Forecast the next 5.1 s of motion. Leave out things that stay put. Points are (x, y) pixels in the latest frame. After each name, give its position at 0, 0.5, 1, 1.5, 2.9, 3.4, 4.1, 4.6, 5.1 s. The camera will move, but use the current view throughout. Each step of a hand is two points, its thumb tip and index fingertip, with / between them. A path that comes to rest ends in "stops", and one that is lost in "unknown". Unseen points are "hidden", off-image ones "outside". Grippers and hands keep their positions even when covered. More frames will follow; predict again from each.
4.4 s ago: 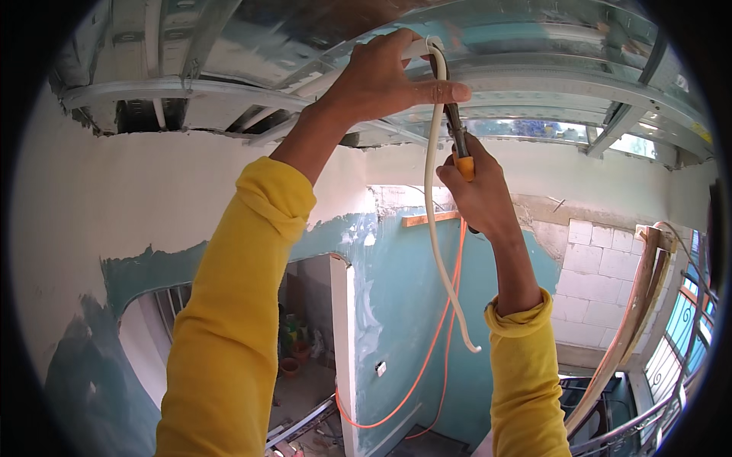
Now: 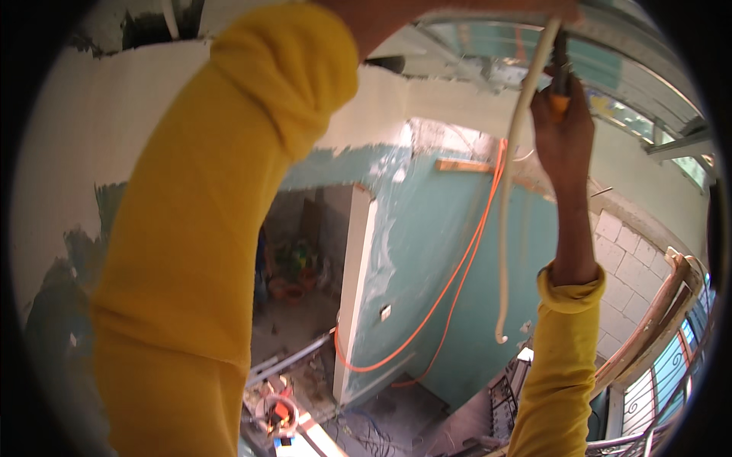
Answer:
orange-handled tin snips: (560, 78) (559, 71) (568, 78) (564, 73) (626, 197) (610, 283) (678, 349) (693, 334) hidden
cream electrical cable: (506, 189) (483, 160) (514, 160) (513, 154) (553, 170) (572, 165) (637, 173) (614, 159) (637, 177)
left hand: (601, 14)/outside (567, 22)/outside (589, 30)/outside (606, 29)/outside outside outside outside outside outside
right hand: (536, 90)/(556, 81) (538, 88)/(556, 94) (547, 89)/(570, 96) (541, 85)/(567, 94) (552, 225)/(577, 191) (539, 287)/(567, 260) (642, 339)/(665, 321) (657, 325)/(677, 303) (676, 328)/(686, 310)

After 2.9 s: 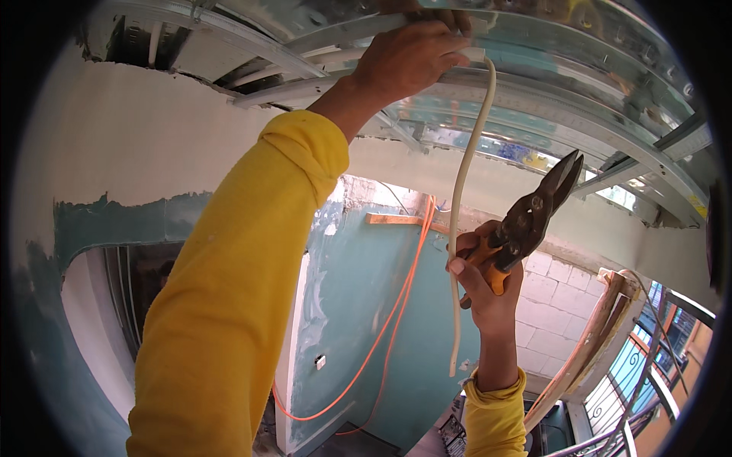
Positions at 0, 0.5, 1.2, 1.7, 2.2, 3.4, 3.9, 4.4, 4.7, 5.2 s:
orange-handled tin snips: (520, 232) (511, 302) (599, 336) (617, 321) (629, 326) (610, 319) (618, 315) (629, 316) (622, 329) (561, 348)
cream electrical cable: (455, 217) (472, 211) (534, 210) (512, 202) (535, 213) (525, 194) (545, 190) (559, 191) (548, 200) (564, 265)
white conduit pipe: (366, 54) (356, 54) (367, 49) (363, 44) (361, 53) (358, 53) (358, 52) (350, 53) (347, 57) hidden
left hand: (464, 62)/(461, 47) (462, 65)/(458, 47) (460, 57)/(459, 44) (440, 46)/(440, 38) (455, 60)/(446, 45) (453, 67)/(452, 47) (454, 65)/(448, 46) (440, 66)/(439, 47) (449, 67)/(440, 48) (248, 163)/(248, 132)
right hand: (453, 263)/(474, 234) (448, 316)/(470, 290) (554, 339)/(576, 321) (568, 325)/(587, 304) (591, 323)/(599, 307) (580, 319)/(590, 309) (604, 311)/(605, 305) (626, 313)/(630, 312) (603, 332)/(607, 331) (579, 357)/(591, 331)

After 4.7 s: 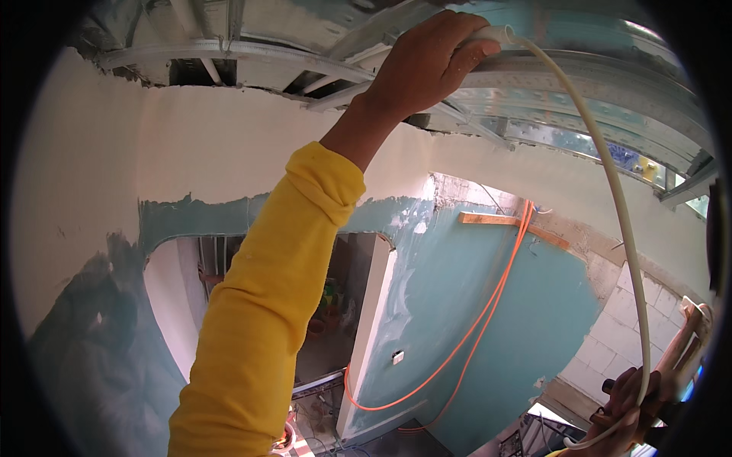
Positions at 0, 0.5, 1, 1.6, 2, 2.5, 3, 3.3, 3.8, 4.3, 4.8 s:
orange-handled tin snips: (658, 414) (607, 402) outside outside (347, 454) (302, 430) (265, 430) stops
cream electrical cable: (623, 217) (636, 300) hidden hidden hidden hidden hidden hidden hidden hidden hidden
long metal channel with yellow label: hidden hidden (230, 386) (230, 386) (230, 386) (230, 386) (230, 386) (230, 386) (230, 385) (237, 373) (218, 353)
left hand: (493, 54)/(479, 34) (295, 173)/(294, 145) outside outside outside outside outside (261, 454)/outside (214, 383)/(204, 387) (217, 370)/(210, 370) (196, 351)/(186, 349)
right hand: (641, 407)/(648, 404) (618, 419)/(644, 388) (500, 450)/(497, 454) outside outside (301, 434)/(305, 438) (259, 426)/(265, 439) (264, 435)/(269, 440) (379, 456)/outside outside (281, 426)/(281, 429)

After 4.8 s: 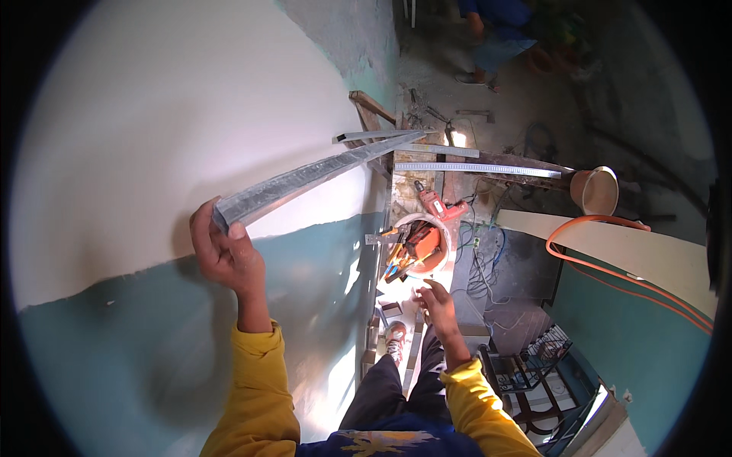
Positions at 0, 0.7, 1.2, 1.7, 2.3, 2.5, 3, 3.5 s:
long metal channel with yellow label: (320, 173) (370, 310) (377, 315) (351, 329) (353, 349) (353, 346) (325, 328) (333, 382)
left hand: (230, 222)/(211, 203) outside outside outside outside (299, 456)/(292, 452) (299, 450)/(278, 434) outside/(267, 445)
right hand: (424, 290)/(423, 283) (374, 272)/(367, 276) (385, 290)/(372, 295) (358, 329)/(342, 324) (336, 374)/(325, 368) (324, 385)/(318, 376) (285, 425)/(280, 404) outside/(305, 406)

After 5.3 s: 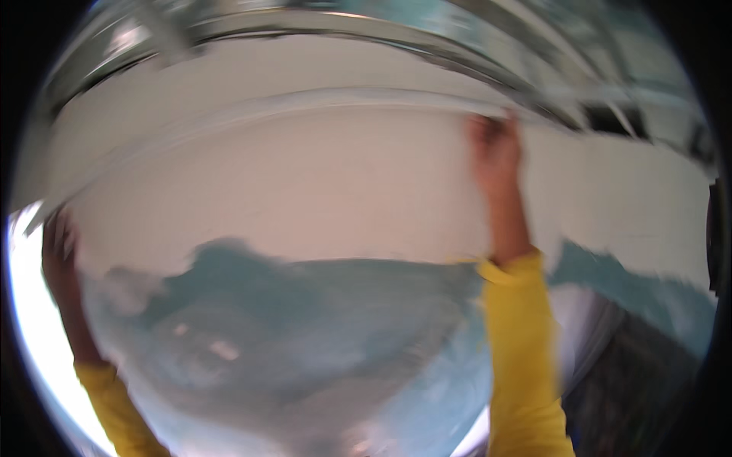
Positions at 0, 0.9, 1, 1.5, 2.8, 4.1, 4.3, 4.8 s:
long metal channel with yellow label: (292, 102) (343, 174) (375, 330) outside outside outside outside outside
right hand: (512, 112)/(494, 115) (534, 153)/(496, 164) (547, 281)/(497, 275) outside outside outside outside unknown

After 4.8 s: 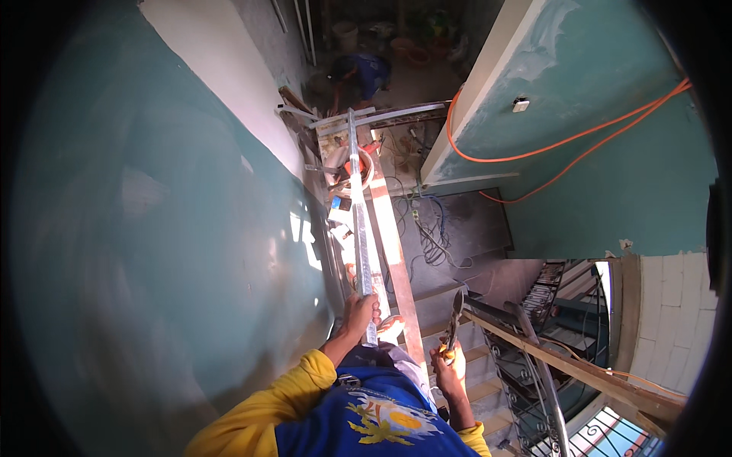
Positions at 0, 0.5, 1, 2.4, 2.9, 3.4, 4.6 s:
orange-handled tin snips: (453, 328) (453, 348) (443, 391) stops
long metal channel with yellow label: (359, 217) (375, 246) (406, 258) (406, 262) (408, 261) (409, 267) (410, 273)
left hand: (376, 296)/(375, 301) (393, 301)/(394, 313) (418, 293)/(423, 304) (412, 294)/(425, 299) (419, 297)/(428, 304) (424, 305)/(431, 315) (419, 311)/(430, 323)
right hand: (431, 351)/(439, 344) (433, 372)/(441, 357) (434, 424)/(442, 405) (437, 418)/(446, 404) (437, 416)/(448, 402) (440, 417)/(452, 407) (436, 418)/(441, 416)

